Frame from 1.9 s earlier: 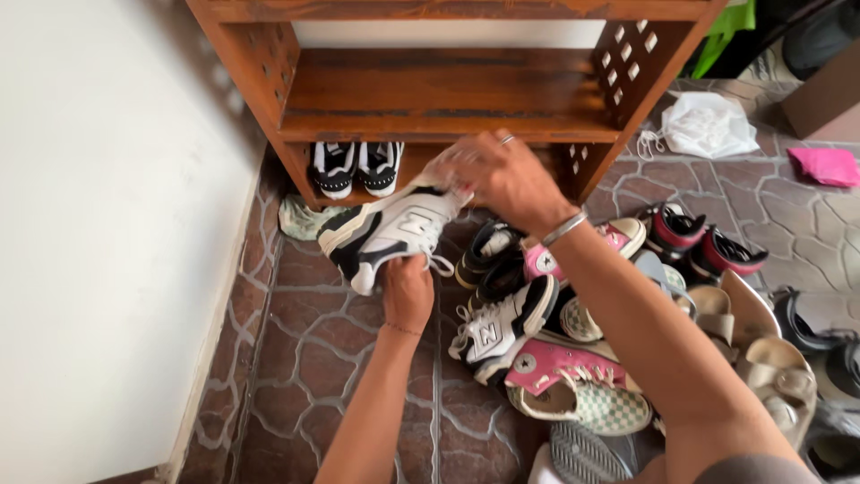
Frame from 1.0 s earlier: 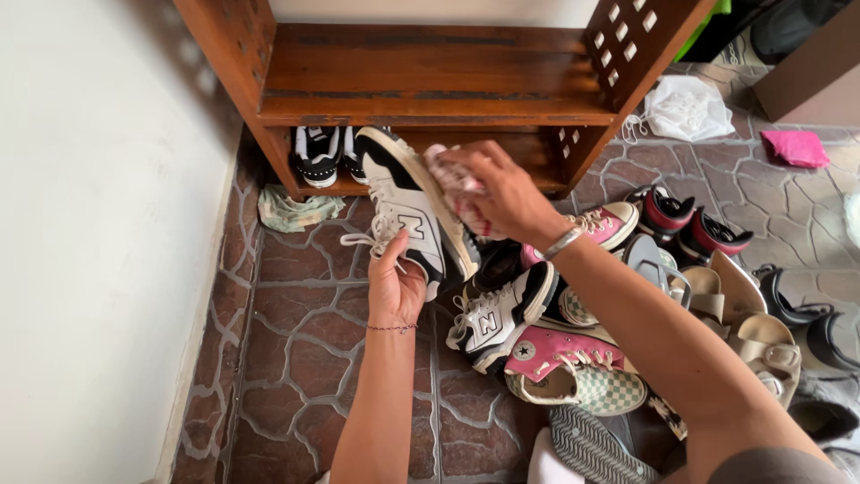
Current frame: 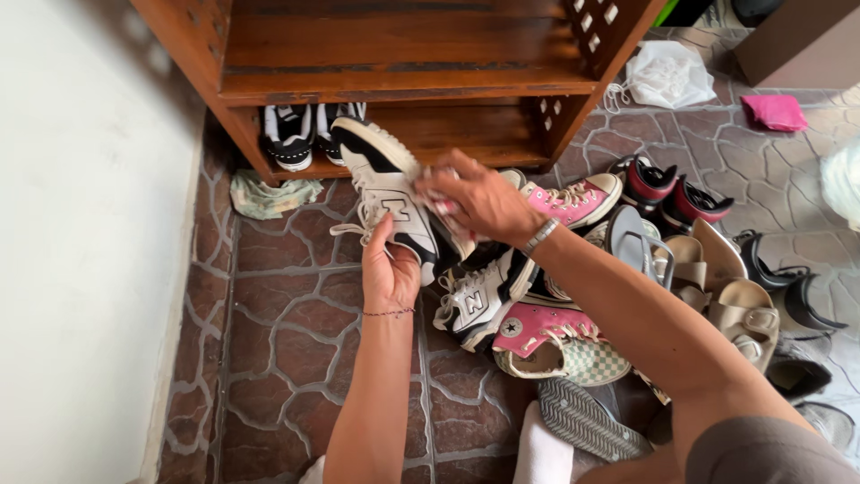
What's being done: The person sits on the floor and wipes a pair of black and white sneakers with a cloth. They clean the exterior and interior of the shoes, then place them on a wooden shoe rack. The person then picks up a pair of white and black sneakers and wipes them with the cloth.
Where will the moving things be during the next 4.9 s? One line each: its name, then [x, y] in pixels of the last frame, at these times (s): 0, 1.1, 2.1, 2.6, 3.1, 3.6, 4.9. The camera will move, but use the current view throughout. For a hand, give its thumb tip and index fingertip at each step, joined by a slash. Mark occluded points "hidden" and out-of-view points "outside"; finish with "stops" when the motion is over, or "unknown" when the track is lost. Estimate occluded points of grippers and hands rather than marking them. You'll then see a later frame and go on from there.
white and black New Balance sneaker: [398, 196] [409, 204] [412, 195] [408, 205] [390, 207] [365, 211] [397, 242]
pink and white checked cloth: [441, 202] [453, 193] [464, 168] [459, 215] [465, 223] [448, 249] [425, 208]
left hand: [387, 218]/[384, 206] [404, 225]/[395, 210] [422, 232]/[402, 209] [412, 233]/[398, 215] [391, 232]/[378, 213] [367, 230]/[358, 215] [431, 267]/[433, 268]
right hand: [440, 205]/[415, 181] [453, 198]/[436, 162] [461, 166]/[455, 137] [457, 222]/[445, 188] [457, 234]/[445, 202] [446, 261]/[429, 230] [428, 212]/[408, 205]

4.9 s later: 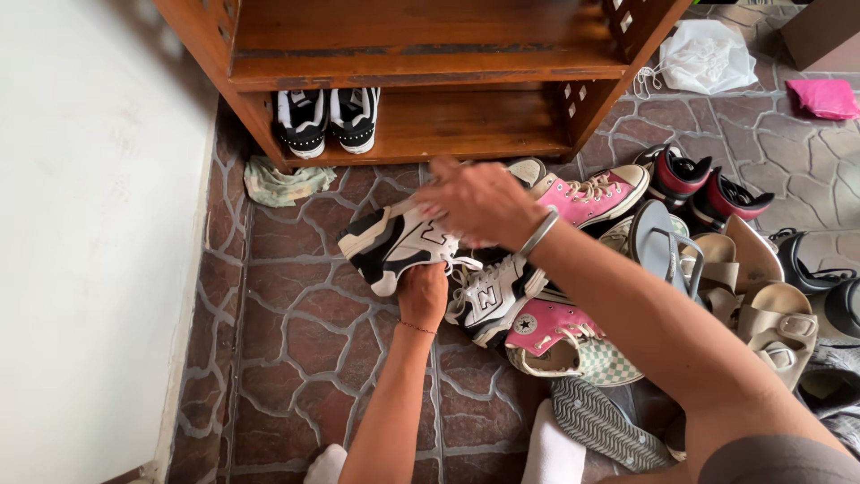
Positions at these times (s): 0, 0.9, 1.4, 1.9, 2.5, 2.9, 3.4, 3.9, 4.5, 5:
white and black New Balance sneaker: [407, 237] [394, 201] [410, 201] [418, 203] [410, 206] [406, 205] [405, 201] [415, 196] [452, 211] [425, 262]
pink and white checked cloth: [437, 204] [458, 234] [461, 211] [468, 206] [467, 230] [466, 238] [478, 233] [462, 193] [487, 177] [423, 206]
left hand: [441, 264]/[443, 264] [389, 224]/[382, 208] [390, 225]/[386, 213] [397, 227]/[393, 216] [397, 227]/[392, 209] [397, 226]/[391, 212] [396, 223]/[388, 207] [390, 216]/[396, 206] [477, 247]/[453, 238] [385, 219]/[397, 217]
right hand: [440, 208]/[419, 200] [451, 234]/[438, 205] [458, 213]/[438, 180] [466, 211]/[446, 181] [459, 236]/[438, 203] [458, 243]/[438, 211] [464, 230]/[460, 201] [450, 211]/[447, 174] [472, 164]/[458, 180] [439, 231]/[419, 196]

